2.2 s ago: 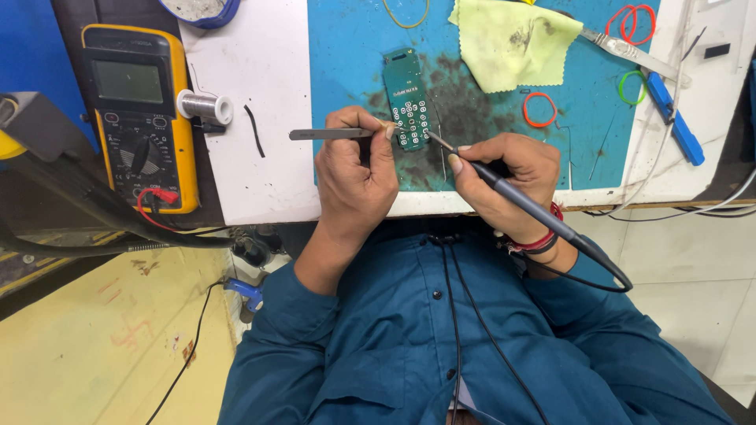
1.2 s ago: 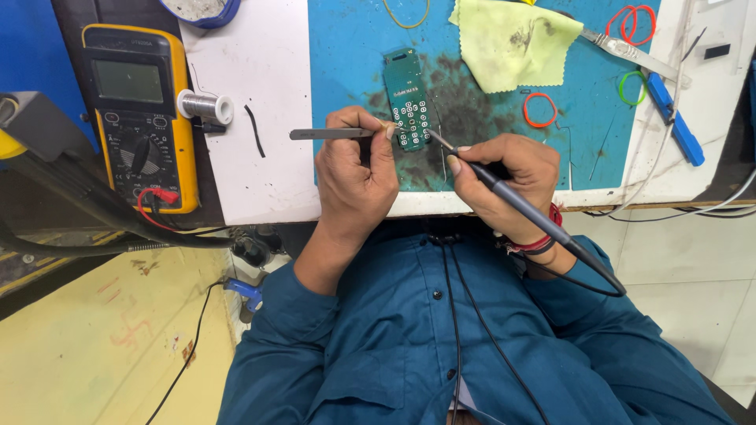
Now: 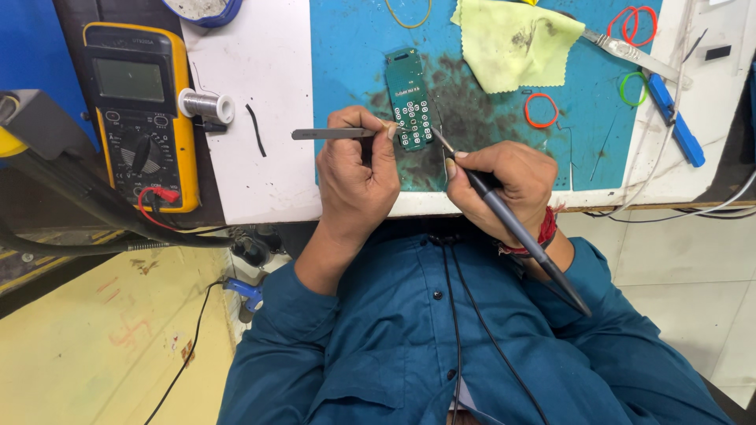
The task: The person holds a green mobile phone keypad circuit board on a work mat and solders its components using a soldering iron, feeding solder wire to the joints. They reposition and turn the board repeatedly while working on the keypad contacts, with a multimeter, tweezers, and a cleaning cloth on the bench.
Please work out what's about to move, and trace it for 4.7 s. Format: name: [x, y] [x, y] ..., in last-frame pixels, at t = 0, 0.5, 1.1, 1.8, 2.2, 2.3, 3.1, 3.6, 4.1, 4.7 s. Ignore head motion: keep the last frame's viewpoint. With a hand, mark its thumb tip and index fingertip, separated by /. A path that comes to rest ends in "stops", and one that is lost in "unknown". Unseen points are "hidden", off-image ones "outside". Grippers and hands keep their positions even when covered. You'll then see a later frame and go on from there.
grey soldering iron: [503, 213] [502, 213] [503, 213] [506, 212] [501, 204] [500, 205] [503, 188] [502, 203] stops
right hand: [449, 165]/[464, 159] [447, 168]/[461, 161] [450, 167]/[462, 162] [451, 166]/[463, 162] [449, 163]/[461, 154] [447, 164]/[458, 155] [456, 153]/[470, 137] [444, 164]/[459, 152] stops

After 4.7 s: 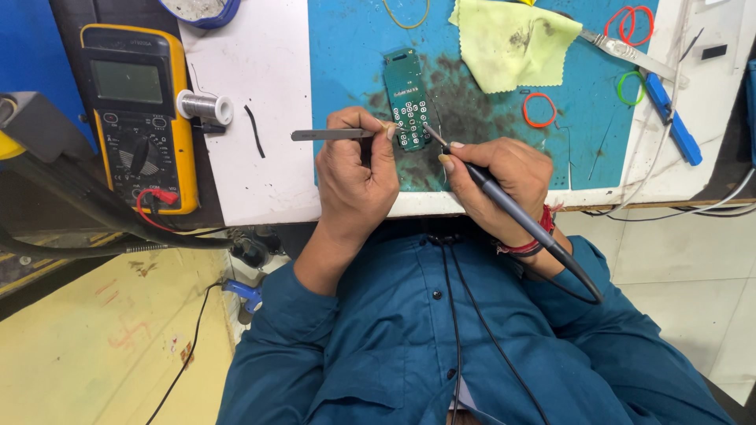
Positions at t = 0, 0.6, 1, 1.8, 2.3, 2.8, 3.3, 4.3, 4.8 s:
right hand: [444, 160]/[458, 150] [448, 158]/[463, 149] [450, 157]/[463, 148] [449, 157]/[463, 149] [455, 150]/[473, 130] [443, 159]/[460, 150] [443, 160]/[459, 152] [447, 158]/[458, 151] [443, 160]/[454, 151]

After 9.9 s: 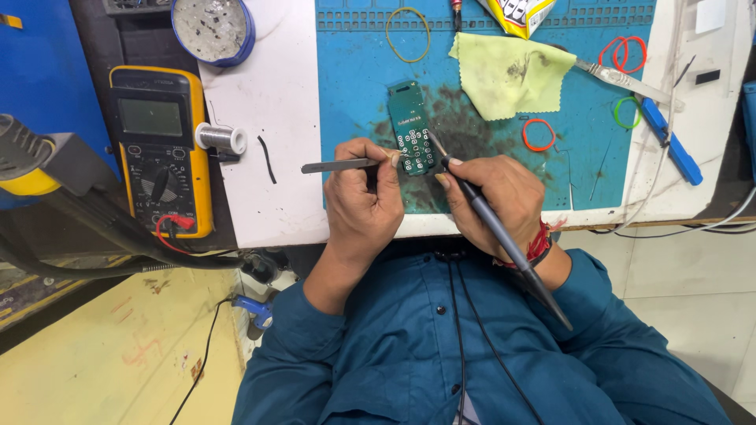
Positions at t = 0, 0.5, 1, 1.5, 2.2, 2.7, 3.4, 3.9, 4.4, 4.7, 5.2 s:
green keypad circuit board: [410, 128] [410, 128] [410, 128] [410, 128] [410, 128] [410, 128] [410, 128] [409, 125] [408, 125] [394, 147] [396, 140]
metal tweezers: [350, 164] [350, 164] [350, 163] [350, 163] [352, 166] [355, 165] [355, 164] [347, 160] [328, 155] [266, 149] [132, 24]
grey soldering iron: [493, 222] [491, 219] [492, 218] [495, 217] [495, 222] [492, 223] [490, 215] [463, 204] [458, 191] [427, 173] [444, 172]
left hand: [393, 156]/[379, 154] [393, 156]/[380, 154] [393, 156]/[379, 153] [391, 156]/[380, 153] [392, 153]/[380, 149] [392, 152]/[382, 148] [393, 152]/[383, 148] [385, 147]/[373, 138] [361, 146]/[345, 136] [298, 119]/[285, 109] outside/[184, 37]
right hand: [442, 178]/[457, 164] [441, 177]/[456, 164] [440, 177]/[455, 163] [442, 175]/[459, 161] [438, 182]/[454, 167] [437, 182]/[452, 167] [440, 176]/[456, 160] [430, 180]/[434, 153] [447, 168]/[428, 138] [423, 163]/[391, 128] [417, 158]/[414, 120]

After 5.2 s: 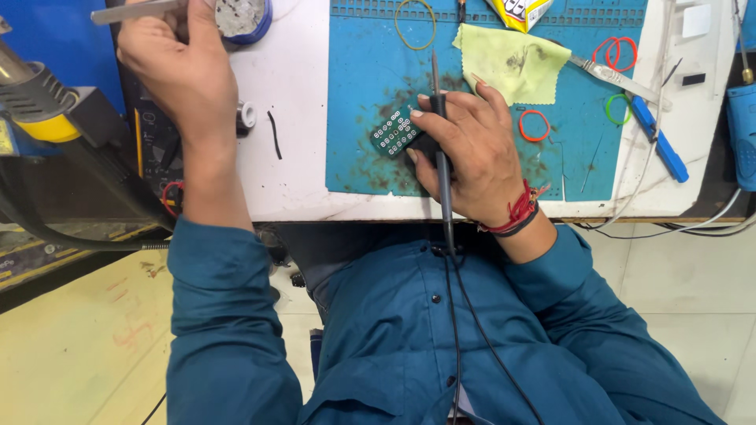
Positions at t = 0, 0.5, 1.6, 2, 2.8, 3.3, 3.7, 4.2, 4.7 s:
green keypad circuit board: [398, 130] [399, 131] [417, 121] stops
metal tweezers: [154, 7] [160, 5] [344, 137] [350, 139] [344, 135] stops
grey soldering iron: [443, 165] [442, 165] [514, 190] [514, 192] [498, 201] [497, 200] [499, 200] [498, 206] [495, 209]
left hand: outside/[202, 24] outside/[208, 30] [384, 131]/[375, 124] [391, 132]/[382, 126] [384, 131]/[371, 129] stops
right hand: [418, 151]/[417, 112] [416, 152]/[416, 112] [470, 159]/[482, 146] [465, 162]/[476, 152] [442, 172]/[453, 164] [441, 170]/[449, 162] [443, 167]/[452, 160] [440, 170]/[449, 163] [439, 171]/[449, 163]

